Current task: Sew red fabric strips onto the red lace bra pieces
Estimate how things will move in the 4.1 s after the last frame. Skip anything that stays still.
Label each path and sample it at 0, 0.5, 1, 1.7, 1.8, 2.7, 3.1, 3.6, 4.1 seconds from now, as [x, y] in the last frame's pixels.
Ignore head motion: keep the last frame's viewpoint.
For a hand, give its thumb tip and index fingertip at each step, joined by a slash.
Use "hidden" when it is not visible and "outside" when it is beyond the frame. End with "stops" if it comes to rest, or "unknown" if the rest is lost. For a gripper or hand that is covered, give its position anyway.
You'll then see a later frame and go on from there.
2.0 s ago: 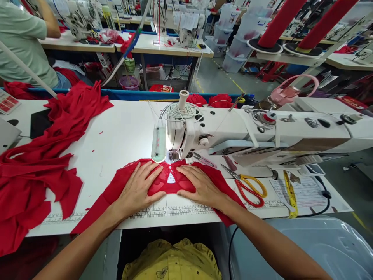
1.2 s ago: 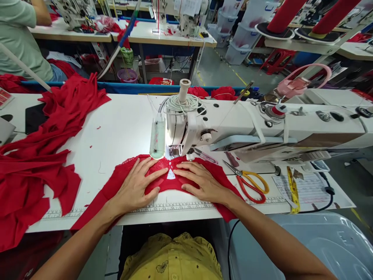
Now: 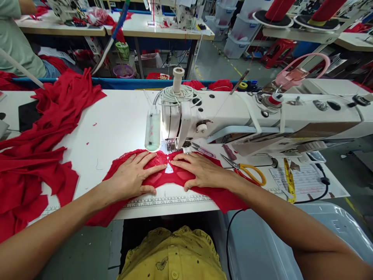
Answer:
red lace bra piece with white center panel: [169, 170] [169, 172] [169, 176] [172, 182] [175, 180] stops
left hand: [156, 191]/[166, 166] [159, 191]/[167, 171] [187, 191]/[188, 196] [116, 165]/[118, 161] [113, 164]/[119, 158] [167, 188]/[171, 173] [164, 191]/[171, 172] [162, 191]/[171, 173] [161, 198]/[170, 173]
right hand: [183, 188]/[170, 164] [185, 166]/[180, 155] [192, 174]/[188, 175] [210, 177]/[207, 164] [210, 169]/[202, 158] [180, 191]/[174, 168] [184, 197]/[175, 168] [185, 194]/[175, 168] [191, 202]/[176, 170]

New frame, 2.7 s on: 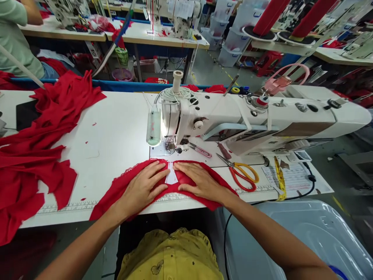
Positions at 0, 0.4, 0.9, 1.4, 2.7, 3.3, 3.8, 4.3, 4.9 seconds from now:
red lace bra piece with white center panel: [171, 176] [171, 176] [171, 175] [172, 175] [171, 177] [172, 179] [168, 183] [152, 246] [169, 173]
left hand: [165, 185]/[169, 171] [163, 189]/[169, 169] [161, 188]/[169, 170] [160, 195]/[169, 170] [159, 194]/[168, 170] unknown
right hand: [178, 188]/[172, 166] [182, 194]/[173, 166] [183, 191]/[173, 166] [189, 199]/[174, 167] [187, 196]/[174, 169] [202, 178]/[195, 172] [191, 196]/[187, 196] [218, 244]/[197, 216] [177, 173]/[169, 165]

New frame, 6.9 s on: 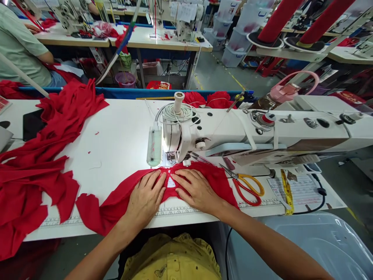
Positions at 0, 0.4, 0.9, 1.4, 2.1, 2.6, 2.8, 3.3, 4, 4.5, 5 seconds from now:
red lace bra piece with white center panel: [170, 183] [168, 183] [162, 186] [164, 188] [164, 187] [162, 187] [164, 187] [164, 187] [164, 188] [164, 188] [156, 187]
small pink thread snips: [200, 158] [200, 158] [200, 158] [200, 158] [200, 158] [205, 158] [201, 172] [174, 195] [175, 196] [176, 195] [178, 230]
left hand: [163, 186]/[165, 174] [164, 189]/[162, 175] [158, 192]/[158, 179] [156, 189]/[158, 182] [153, 181]/[155, 174] [157, 180]/[153, 172] [159, 181]/[155, 173] [158, 176]/[155, 179] [160, 177]/[156, 183] [160, 177]/[155, 183] [151, 173]/[155, 172]
right hand: [178, 188]/[171, 176] [203, 176]/[194, 169] [230, 157]/[225, 159] [232, 156]/[229, 158] [224, 162]/[219, 161] [210, 160]/[206, 158] [207, 173]/[197, 171] [168, 185]/[167, 184] [169, 186]/[169, 187] [171, 184]/[169, 184] [173, 216]/[173, 219]

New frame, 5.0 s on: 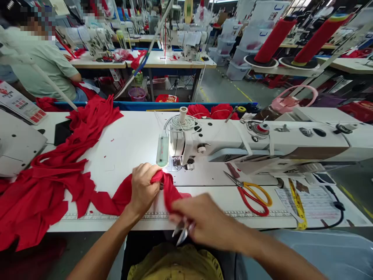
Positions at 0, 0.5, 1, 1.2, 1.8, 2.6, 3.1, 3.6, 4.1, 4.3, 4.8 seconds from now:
red lace bra piece with white center panel: [163, 188] [151, 209] [152, 210] [153, 211] [153, 211] stops
small pink thread snips: [183, 231] [179, 207] [176, 188] [169, 190] [170, 191] stops
left hand: [159, 175]/[162, 175] [155, 187]/[159, 185] [160, 183]/[162, 184] [161, 184]/[162, 185] [161, 186]/[162, 186] stops
right hand: [178, 215]/[178, 219] [163, 186]/[164, 188] [170, 189]/[172, 192] [168, 194]/[169, 197] [169, 193]/[170, 195] [170, 196]/[171, 198] [170, 196]/[171, 198] [169, 195]/[170, 198] [172, 197]/[172, 195] stops

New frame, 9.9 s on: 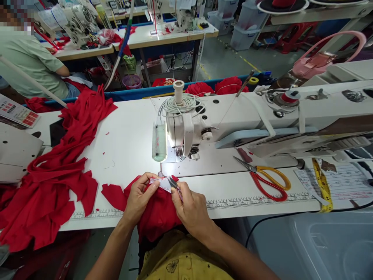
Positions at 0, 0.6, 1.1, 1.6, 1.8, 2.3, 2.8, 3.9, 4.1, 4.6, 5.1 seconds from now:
small pink thread snips: [175, 186] [175, 187] [180, 184] [183, 181] [178, 185] [181, 179] [185, 179] [180, 180] [183, 180] [179, 180] [179, 181]
left hand: [160, 180]/[160, 181] [159, 180]/[159, 181] [159, 181]/[160, 181] [161, 181]/[162, 182] [162, 182]/[163, 182] [164, 181]/[165, 182] [170, 179]/[170, 182] [171, 176]/[174, 178] stops
right hand: [174, 188]/[174, 189] [173, 188]/[173, 194] [172, 185]/[170, 180] [178, 182]/[179, 178] [173, 184]/[170, 181] [174, 180]/[176, 183] [176, 180]/[180, 185] [181, 181]/[180, 176] stops

